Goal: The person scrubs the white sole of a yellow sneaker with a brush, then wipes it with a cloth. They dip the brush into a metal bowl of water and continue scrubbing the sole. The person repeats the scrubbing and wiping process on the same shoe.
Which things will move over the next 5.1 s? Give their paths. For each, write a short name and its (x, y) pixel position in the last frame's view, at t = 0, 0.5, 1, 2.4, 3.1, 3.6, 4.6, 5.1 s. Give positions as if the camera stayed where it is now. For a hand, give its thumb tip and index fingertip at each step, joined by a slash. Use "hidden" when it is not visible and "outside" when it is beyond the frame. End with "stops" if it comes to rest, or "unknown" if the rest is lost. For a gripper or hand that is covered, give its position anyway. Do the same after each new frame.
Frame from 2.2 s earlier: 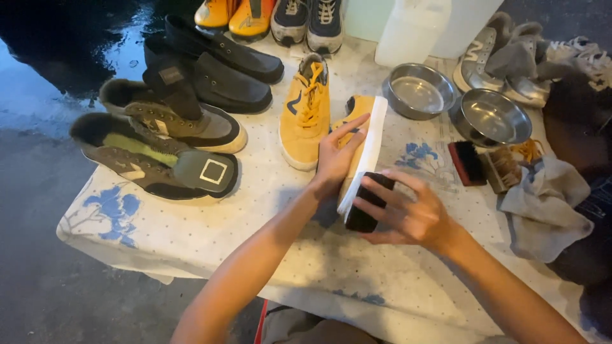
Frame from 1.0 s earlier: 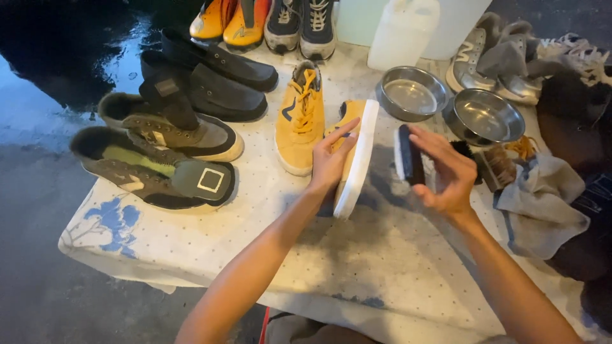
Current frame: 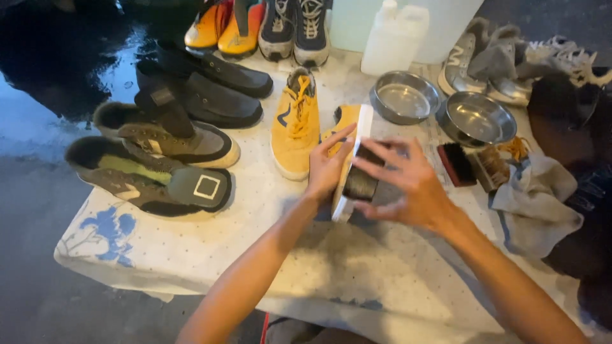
black brush with white bristles: (363, 174) (358, 179) (355, 194) (356, 216) (363, 197) (359, 196) (362, 204) (369, 199)
right hand: (358, 194)/(355, 152) (353, 202)/(345, 160) (344, 221)/(341, 180) (350, 236)/(346, 216) (348, 211)/(351, 211) (345, 229)/(341, 196) (346, 223)/(351, 191) (352, 220)/(355, 191)

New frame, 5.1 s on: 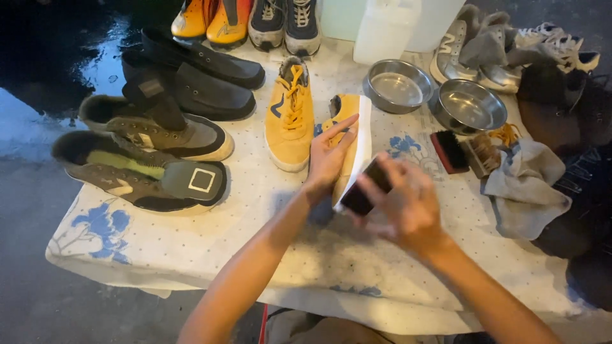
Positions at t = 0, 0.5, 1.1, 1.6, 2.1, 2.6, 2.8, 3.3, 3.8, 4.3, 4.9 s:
black brush with white bristles: (366, 187) (364, 183) (373, 148) (385, 140) (375, 151) (381, 148) (389, 141) (390, 140) (387, 138) (381, 144) (388, 139)
right hand: (350, 209)/(352, 180) (352, 191)/(361, 157) (355, 184)/(362, 141) (367, 170)/(380, 129) (365, 170)/(379, 135) (367, 161)/(383, 133) (370, 160)/(385, 132) (373, 153)/(387, 127) (368, 154)/(383, 128) stops

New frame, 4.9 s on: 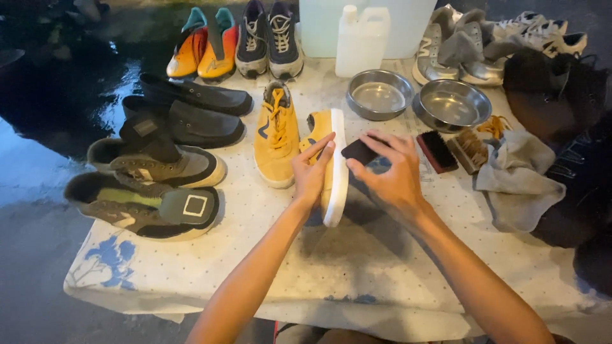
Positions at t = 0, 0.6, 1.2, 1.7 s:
black brush with white bristles: (361, 151) (353, 165) (360, 150) (355, 155)
right hand: (346, 170)/(358, 142) (342, 186)/(348, 146) (343, 175)/(353, 143) (341, 170)/(353, 140)

